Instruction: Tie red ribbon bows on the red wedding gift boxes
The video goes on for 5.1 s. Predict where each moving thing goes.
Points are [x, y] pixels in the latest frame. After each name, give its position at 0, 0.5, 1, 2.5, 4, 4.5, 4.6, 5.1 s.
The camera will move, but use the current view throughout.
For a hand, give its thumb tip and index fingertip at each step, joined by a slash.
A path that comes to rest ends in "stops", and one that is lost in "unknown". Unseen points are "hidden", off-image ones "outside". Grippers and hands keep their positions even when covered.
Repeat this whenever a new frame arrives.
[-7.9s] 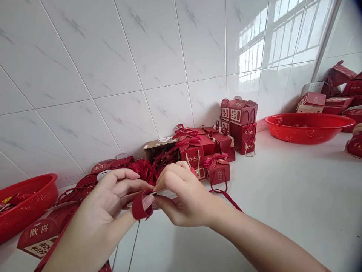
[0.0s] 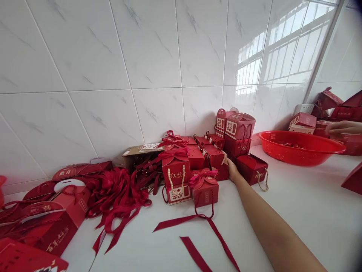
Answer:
red bride-and-groom gift box: [28, 258] [28, 258] [28, 258] outside hidden hidden hidden outside
right hand: [221, 157]/[217, 157] [231, 167]/[228, 166] [254, 243]/[257, 225] unknown

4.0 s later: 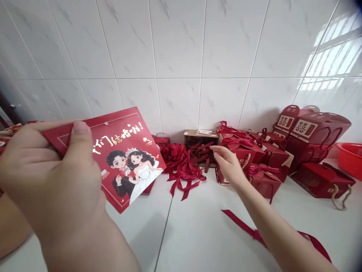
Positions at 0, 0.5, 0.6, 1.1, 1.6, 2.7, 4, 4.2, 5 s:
red bride-and-groom gift box: hidden hidden hidden [120, 166] [148, 160] [222, 177] [228, 196] [230, 193] [242, 176]
dark red strap handle: hidden hidden hidden hidden [206, 161] [253, 196] hidden hidden hidden
right hand: [215, 152]/[211, 148] [202, 148]/[205, 147] [202, 147]/[205, 146] [196, 146]/[198, 144] [207, 157]/[208, 158] [259, 162]/[263, 159] [244, 164]/[244, 162] [246, 161]/[251, 153] [253, 151]/[263, 149]

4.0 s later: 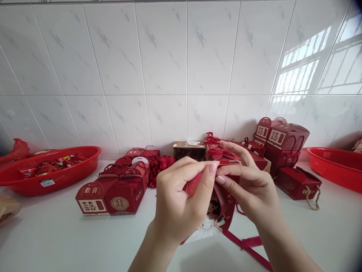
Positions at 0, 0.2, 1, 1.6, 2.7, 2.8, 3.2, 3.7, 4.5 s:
red bride-and-groom gift box: [210, 208] [213, 204] [226, 186] [226, 192] [234, 182] [235, 180] [233, 180] [238, 174] [233, 187]
dark red strap handle: hidden hidden hidden [185, 175] [218, 191] [218, 191] [225, 196] [233, 207] [221, 186]
left hand: [211, 168]/[223, 166] [215, 170]/[226, 167] [230, 181]/[210, 143] [196, 174]/[195, 171] [227, 186]/[227, 182] [227, 186]/[227, 181] [229, 192]/[234, 188] [227, 200]/[248, 199] [211, 181]/[221, 176]
right hand: [217, 177]/[215, 176] [219, 174]/[221, 168] [225, 165]/[234, 162] [222, 186]/[235, 180] [235, 197]/[245, 203] [236, 197]/[246, 202] [235, 192]/[245, 193] [244, 193]/[260, 205] [226, 186]/[223, 180]

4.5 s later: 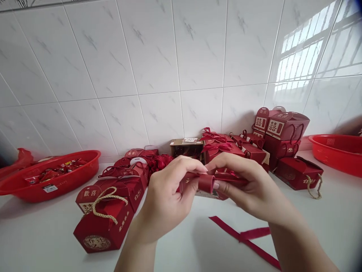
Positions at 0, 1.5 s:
red bride-and-groom gift box: [218, 184] [188, 162]
left hand: [197, 179]/[205, 173] [145, 147]/[148, 133]
right hand: [211, 183]/[206, 177] [212, 153]/[206, 142]

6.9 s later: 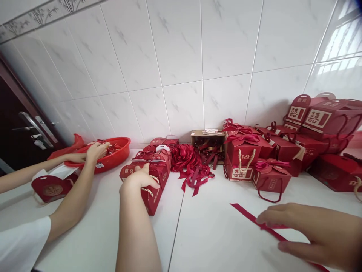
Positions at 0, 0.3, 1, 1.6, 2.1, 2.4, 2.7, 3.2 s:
red gift box with gold rope handles: hidden [150, 193] [234, 212] [239, 209] [238, 212] [237, 213] stops
long red satin ribbon: [265, 226] [265, 226] [276, 225] [313, 221] [294, 232] [294, 233] [292, 232] [290, 232]

